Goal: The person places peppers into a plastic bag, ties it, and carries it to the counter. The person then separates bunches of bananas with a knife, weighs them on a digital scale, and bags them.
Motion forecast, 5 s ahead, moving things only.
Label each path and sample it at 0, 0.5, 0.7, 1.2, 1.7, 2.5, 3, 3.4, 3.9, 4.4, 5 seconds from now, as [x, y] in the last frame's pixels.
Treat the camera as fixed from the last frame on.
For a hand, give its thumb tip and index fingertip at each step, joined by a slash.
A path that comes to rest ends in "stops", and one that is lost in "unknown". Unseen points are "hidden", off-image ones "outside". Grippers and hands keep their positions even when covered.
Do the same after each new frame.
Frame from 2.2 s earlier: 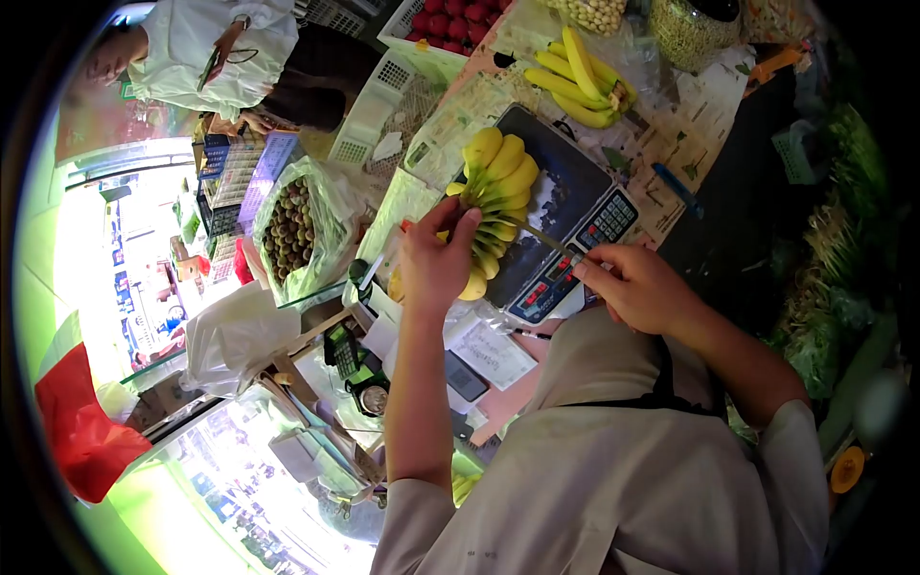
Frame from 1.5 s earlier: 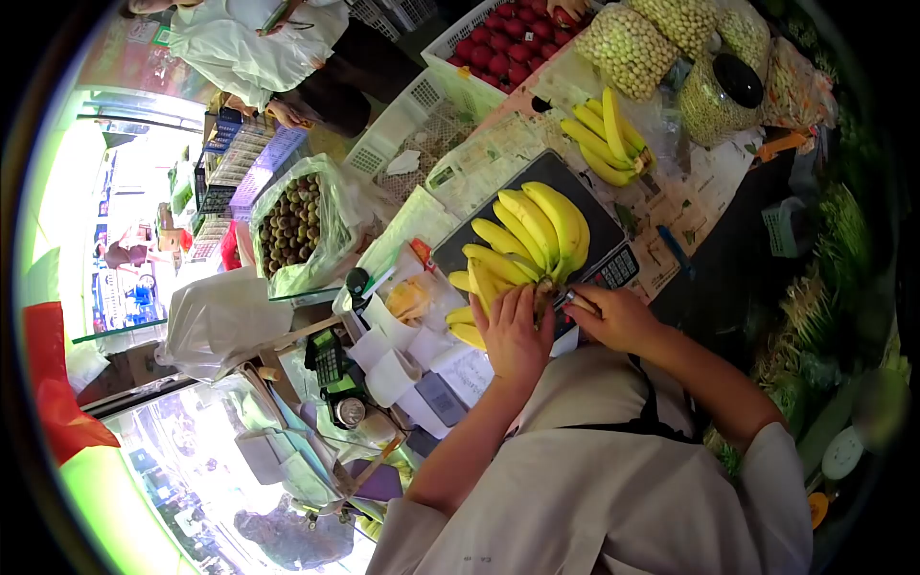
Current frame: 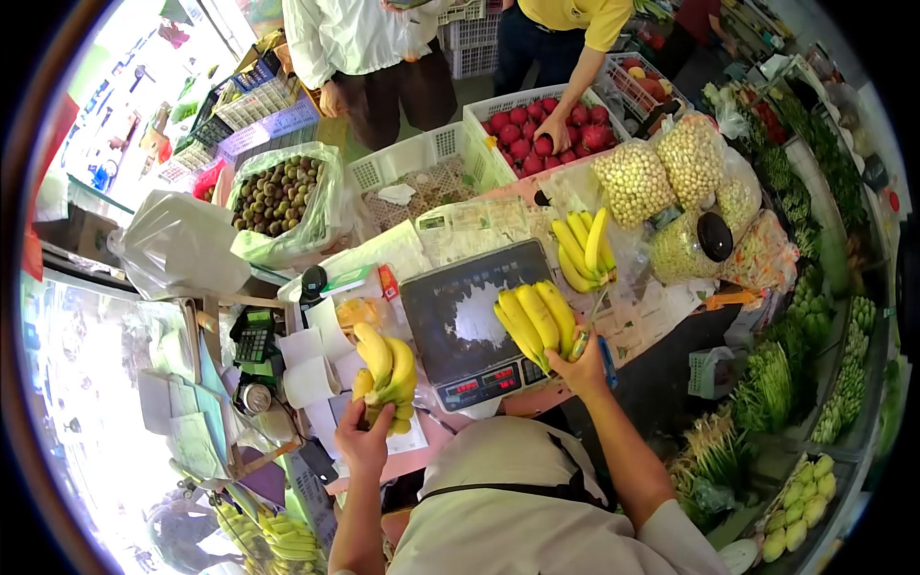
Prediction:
small bunch of yellow bananas: [538, 322] [516, 340] [525, 332] [489, 304] stops
large bunch of yellow bananas: [385, 374] [376, 362] [372, 365] [368, 354] [378, 389] [401, 440] [412, 446] [414, 441] [412, 428] [414, 432] [405, 433]
small metal knife: [591, 323] [564, 362] [579, 339] [540, 298] [621, 351] [580, 363] hidden hidden hidden hidden hidden
left hand: [388, 407]/[378, 402] [380, 394]/[368, 385] [375, 393]/[363, 385] [372, 387]/[361, 380] [384, 421]/[372, 413] [411, 474]/[397, 467] [422, 487]/[408, 483] [420, 476]/[409, 470] [424, 465]/[411, 462] [433, 466]/[419, 462] [424, 462]/[413, 458]
right hand: [551, 353]/[573, 333] [535, 368]/[557, 345] [539, 363]/[564, 344] [512, 324]/[531, 307] [611, 355]/[620, 363] [573, 372]/[583, 352] [563, 363]/[569, 334] [564, 364]/[573, 342] [560, 361]/[565, 332] [554, 369]/[563, 336] [575, 368]/[586, 345]

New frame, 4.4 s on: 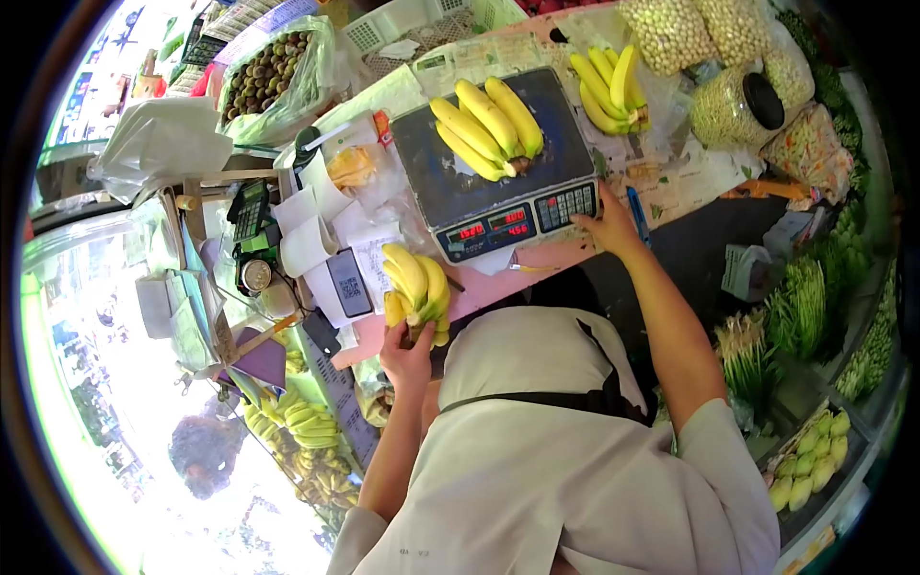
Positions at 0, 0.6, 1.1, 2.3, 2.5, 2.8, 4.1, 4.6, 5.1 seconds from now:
left hand: [430, 328]/[416, 324] [417, 322]/[406, 318] [426, 333]/[415, 320] [145, 166]/[138, 171] [135, 171]/[128, 184] [144, 164]/[150, 161] [131, 179]/[140, 174] [123, 185]/[132, 185] [117, 179]/[125, 175]
right hand: [574, 218]/[586, 180] [599, 218]/[614, 194] [604, 253]/[613, 239] [614, 287]/[621, 281] [618, 283]/[624, 277] [632, 272]/[635, 266] [624, 276]/[623, 276] [615, 275]/[617, 277] [611, 281]/[612, 285]

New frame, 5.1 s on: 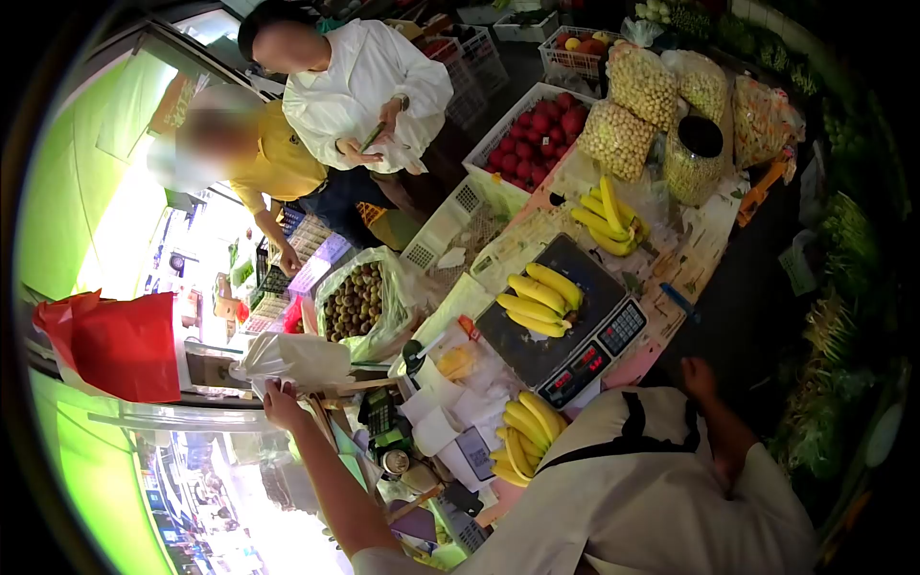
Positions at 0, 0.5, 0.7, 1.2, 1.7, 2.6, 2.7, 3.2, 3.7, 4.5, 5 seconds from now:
clear plastic bag: hidden hidden hidden [274, 381] [300, 400] [542, 337] [538, 360] [488, 385] [513, 350] [542, 364] [565, 351]
left hand: [267, 380]/[270, 379] [261, 383]/[267, 386] [259, 382]/[270, 389] [281, 387]/[284, 395] [337, 403]/[337, 414] [551, 425]/[549, 422] [547, 420]/[547, 419] [453, 395]/[433, 381] [516, 386]/[483, 365] [492, 349]/[473, 341] [576, 386]/[561, 372]
right hand: [683, 360]/[686, 363] [689, 358]/[691, 364] [691, 356]/[692, 362] [693, 354]/[692, 355] [685, 328]/[683, 329] [545, 394]/[549, 377] [560, 400]/[561, 385] [531, 371]/[537, 364] [520, 387]/[538, 380] [579, 391]/[575, 388] [556, 366]/[559, 368]

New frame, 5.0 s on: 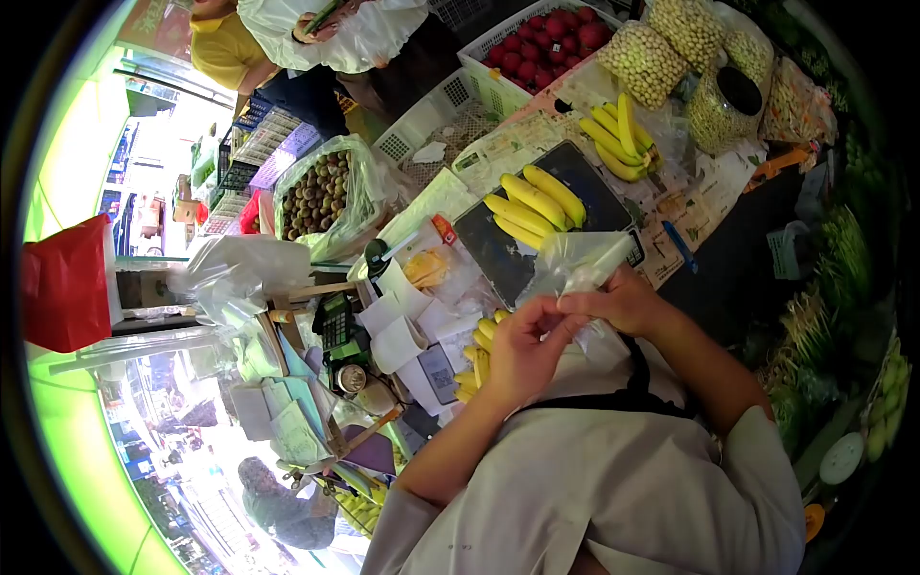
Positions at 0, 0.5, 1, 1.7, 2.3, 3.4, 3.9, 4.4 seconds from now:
small bunch of yellow bananas: [535, 207] [535, 207] [535, 207] [514, 197] [559, 287] [534, 90] [531, 87] [461, 46]
clear plastic bag: [578, 276] [580, 318] [574, 278] [521, 209] [514, 237] [532, 85] [536, 81] [448, 32]
left hand: [586, 322]/[568, 301] [573, 326]/[571, 313] [506, 304]/[512, 276] [480, 217]/[498, 197] [532, 236]/[542, 214] [522, 400]/[523, 382] [521, 401]/[516, 384] [497, 396]/[486, 387]
right hand: [567, 295]/[568, 297] [612, 303]/[599, 278] [631, 268]/[622, 263] [537, 203]/[527, 159] [553, 259]/[540, 239] [570, 59]/[571, 64] [572, 48]/[562, 54] [662, 149]/[641, 144]

